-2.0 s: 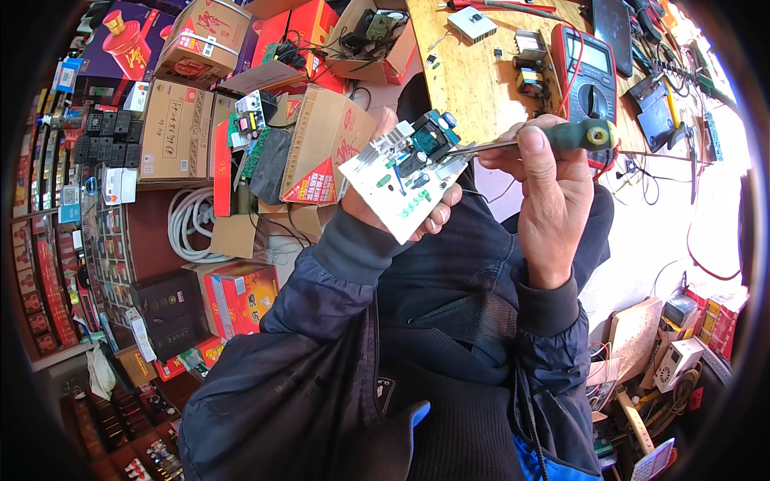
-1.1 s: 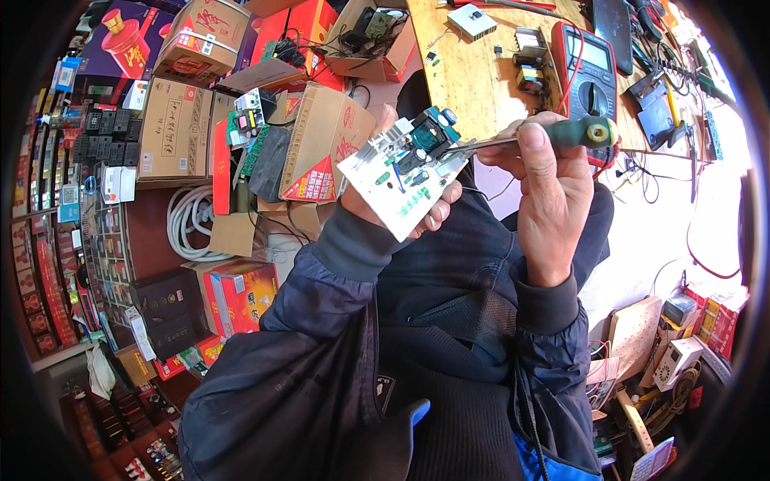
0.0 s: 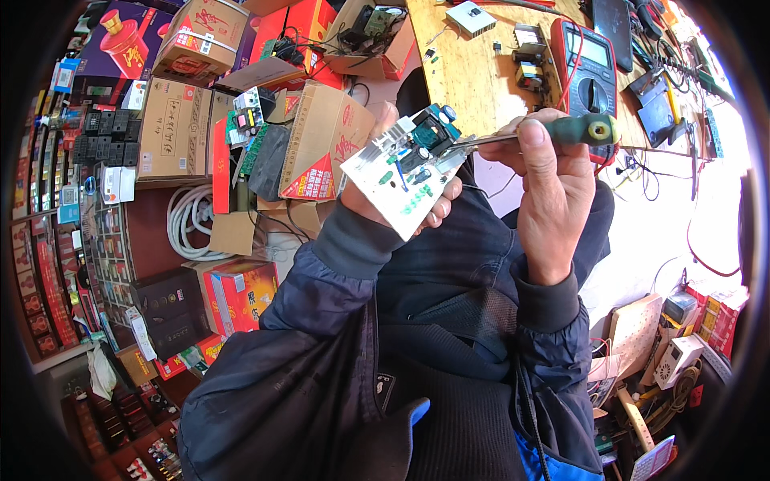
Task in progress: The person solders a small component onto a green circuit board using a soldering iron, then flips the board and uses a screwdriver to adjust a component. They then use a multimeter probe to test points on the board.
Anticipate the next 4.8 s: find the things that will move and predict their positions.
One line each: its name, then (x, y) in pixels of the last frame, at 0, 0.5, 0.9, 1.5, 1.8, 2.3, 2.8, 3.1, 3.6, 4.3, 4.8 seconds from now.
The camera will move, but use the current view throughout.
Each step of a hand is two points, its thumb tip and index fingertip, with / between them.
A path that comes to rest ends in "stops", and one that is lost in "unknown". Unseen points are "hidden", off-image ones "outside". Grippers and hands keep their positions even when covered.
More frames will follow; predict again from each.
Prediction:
white circuit board: (405, 168) (406, 171) (405, 170) (401, 174) (397, 176) (396, 175) stops
green-handled screwdriver: (547, 132) (548, 133) (547, 133) (545, 134) (544, 133) (540, 132) (541, 134) (539, 136) (536, 136) (531, 138) (522, 140)
left hand: (377, 108)/(459, 149) (378, 106)/(463, 147) (376, 108)/(460, 148) (380, 109)/(461, 154) (381, 107)/(462, 153) (381, 107)/(462, 154) (380, 111)/(471, 171) (379, 112)/(468, 170) (386, 115)/(467, 164) (378, 114)/(467, 161) (381, 111)/(474, 152)
right hand: (537, 128)/(527, 117) (537, 129)/(527, 117) (539, 129)/(528, 118) (538, 130)/(526, 119) (542, 126)/(524, 119) (535, 129)/(522, 120) (534, 128)/(522, 123) (529, 131)/(518, 128) (525, 131)/(514, 129) (519, 132)/(506, 135) (504, 139)/(500, 131)

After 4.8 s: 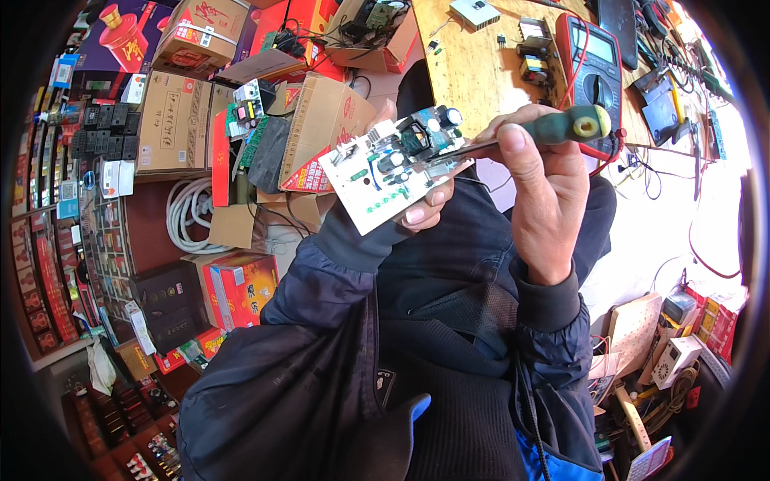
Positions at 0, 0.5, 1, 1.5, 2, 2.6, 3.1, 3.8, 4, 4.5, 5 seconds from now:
white circuit board: (392, 167) (391, 165) (391, 166) (391, 168) (393, 163) (385, 152) (365, 152) (353, 145) (353, 144) (365, 145) (333, 121)
green-handled screwdriver: (527, 133) (525, 131) (527, 132) (502, 175) (497, 165) (565, 153) (558, 177) (538, 171) (531, 165) (531, 169) (534, 178)
left hand: (382, 103)/(477, 146) (378, 110)/(470, 146) (380, 103)/(475, 150) (369, 106)/(463, 163) (376, 105)/(458, 157) (371, 98)/(453, 129) (337, 106)/(429, 114) (302, 114)/(425, 92) (304, 113)/(413, 87) (315, 112)/(383, 93) (330, 112)/(375, 99)
right hand: (509, 132)/(505, 124) (509, 131)/(505, 121) (511, 133)/(507, 124) (477, 183)/(499, 148) (469, 177)/(491, 145) (574, 164)/(578, 136) (563, 185)/(575, 157) (540, 177)/(551, 152) (531, 170)/(543, 148) (531, 173)/(544, 151) (525, 182)/(548, 158)

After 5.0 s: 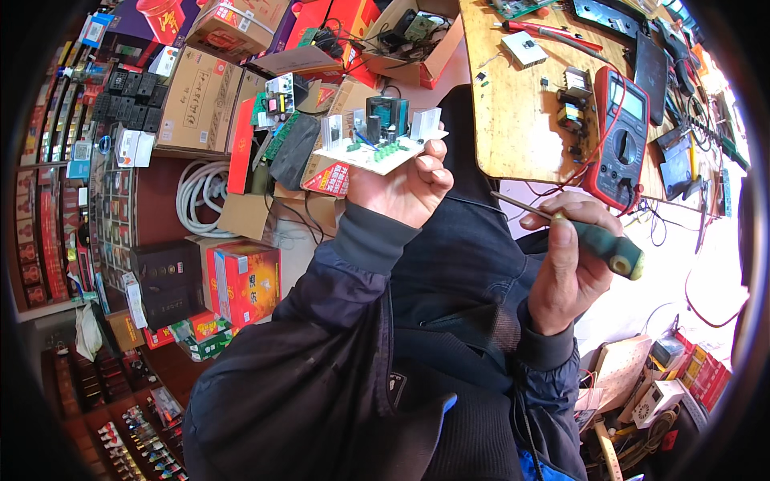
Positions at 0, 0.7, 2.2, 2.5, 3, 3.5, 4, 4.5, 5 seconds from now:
white circuit board: (379, 135) (379, 152) (377, 147) (382, 146) (385, 150) (383, 149) (404, 151) (411, 164) (407, 184)
green-handled screwdriver: (561, 222) (551, 205) (526, 167) (524, 157) (518, 146) (525, 117) (532, 115) (536, 130) (536, 130)
left hand: (377, 125)/(423, 121) (352, 127)/(418, 114) (365, 129)/(430, 121) (371, 130)/(431, 123) (361, 128)/(428, 125) (363, 128)/(425, 125) (369, 124)/(420, 117) (358, 123)/(427, 117) (364, 145)/(460, 120)
right hand: (552, 225)/(575, 207) (526, 211)/(547, 188) (501, 202)/(511, 171) (500, 193)/(513, 164) (504, 185)/(512, 143) (515, 168)/(525, 122) (520, 169)/(536, 119) (523, 179)/(530, 139) (480, 207)/(502, 163)

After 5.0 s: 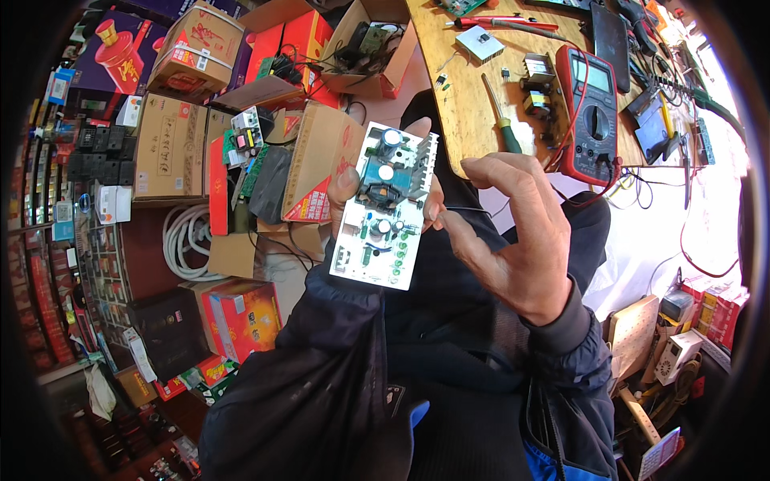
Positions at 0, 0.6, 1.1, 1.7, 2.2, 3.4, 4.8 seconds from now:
white circuit board: (384, 204) (398, 200) (404, 200) (401, 207) (413, 205) (429, 209) (444, 212)
left hand: (335, 174)/(426, 129) (352, 200)/(434, 133) (357, 194)/(433, 127) (375, 232)/(414, 128) (408, 239)/(421, 134) (422, 246)/(432, 150) (399, 230)/(423, 149)
right hand: (461, 214)/(475, 168) (436, 224)/(458, 188) (444, 220)/(464, 193) (450, 232)/(461, 222) (460, 220)/(459, 205) (467, 210)/(461, 206) (497, 219)/(490, 202)

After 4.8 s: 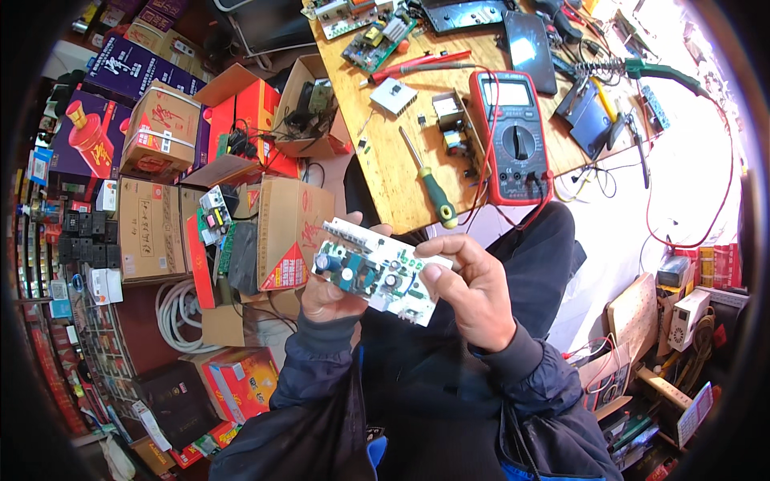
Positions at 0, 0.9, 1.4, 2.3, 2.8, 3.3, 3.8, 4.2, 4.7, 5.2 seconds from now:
white circuit board: (378, 271) (355, 242) (356, 216) (411, 208) (402, 206) stops
green-handled screwdriver: (426, 173) (426, 173) (425, 172) (512, 223) (494, 190) (484, 182) (514, 185) (582, 208) (609, 232) (617, 232)
left hand: (339, 295)/(357, 213) (334, 272)/(312, 213) (346, 244)/(313, 206) (403, 241)/(368, 194) (390, 250)/(354, 189) (354, 229)/(331, 178) (320, 220)/(303, 176) (315, 215)/(302, 166) (373, 177)/(363, 114) (377, 146)/(374, 89)
right hand: (427, 268)/(421, 252) (435, 258)/(444, 212) (443, 230)/(433, 203) (552, 250)/(563, 220) (543, 196)/(551, 174) (531, 188)/(542, 168) (557, 220)/(570, 194) (582, 248)/(595, 232) (604, 265)/(606, 230) (612, 255)/(610, 232)

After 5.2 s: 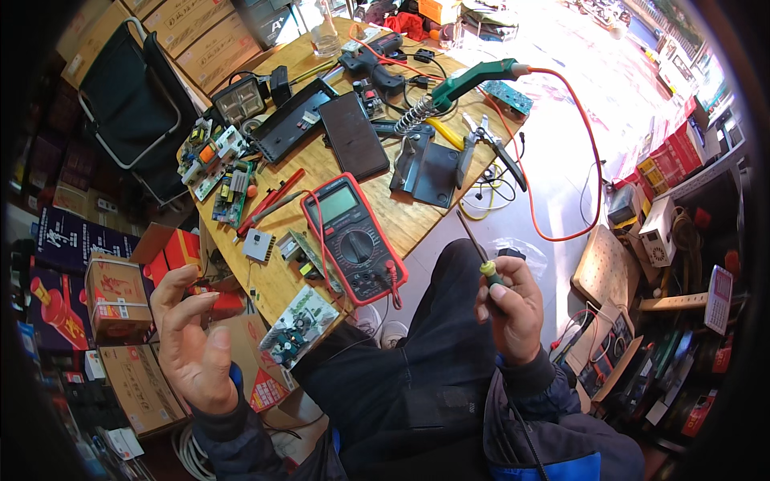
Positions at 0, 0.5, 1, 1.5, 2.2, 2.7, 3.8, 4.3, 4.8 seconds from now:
green-handled screwdriver: (488, 269) (500, 267) (481, 269) (372, 325) (292, 367) (197, 342) (206, 349) (228, 362) (242, 371)
left hand: (224, 338)/(208, 297) (225, 337)/(211, 306) (220, 336)/(208, 314) (274, 373)/(277, 359) (297, 377)/(310, 358) (194, 347)/(207, 342) (201, 354)/(214, 351) (226, 369)/(230, 357) (241, 384)/(236, 365)
right hand: (498, 288)/(489, 265) (496, 276)/(478, 268) (476, 279)/(457, 265) (380, 348)/(377, 319) (332, 404)/(319, 365) (248, 240)/(230, 191) (447, 239)/(447, 219) (284, 200)/(280, 188) (288, 192)/(287, 187)

